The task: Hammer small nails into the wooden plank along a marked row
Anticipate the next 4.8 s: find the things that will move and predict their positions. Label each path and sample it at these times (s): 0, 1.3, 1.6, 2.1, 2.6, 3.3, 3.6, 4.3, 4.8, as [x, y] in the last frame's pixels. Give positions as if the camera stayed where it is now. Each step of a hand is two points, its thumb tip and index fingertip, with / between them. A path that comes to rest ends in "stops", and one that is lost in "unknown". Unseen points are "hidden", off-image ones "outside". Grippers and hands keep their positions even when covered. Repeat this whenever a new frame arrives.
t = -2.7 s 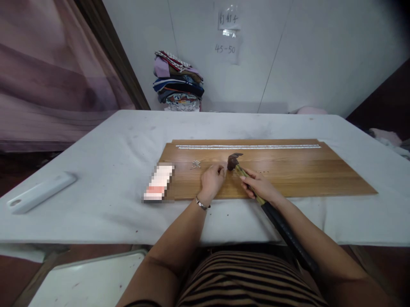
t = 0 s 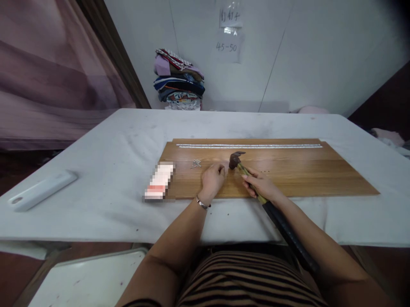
left hand: [222, 169]/[225, 170] [222, 169]/[224, 170] [222, 169]/[225, 170] [222, 169]/[224, 170] [222, 169]/[225, 170] [222, 169]/[225, 170] [223, 168]/[225, 170] [248, 163]/[252, 175] [243, 166]/[248, 180]

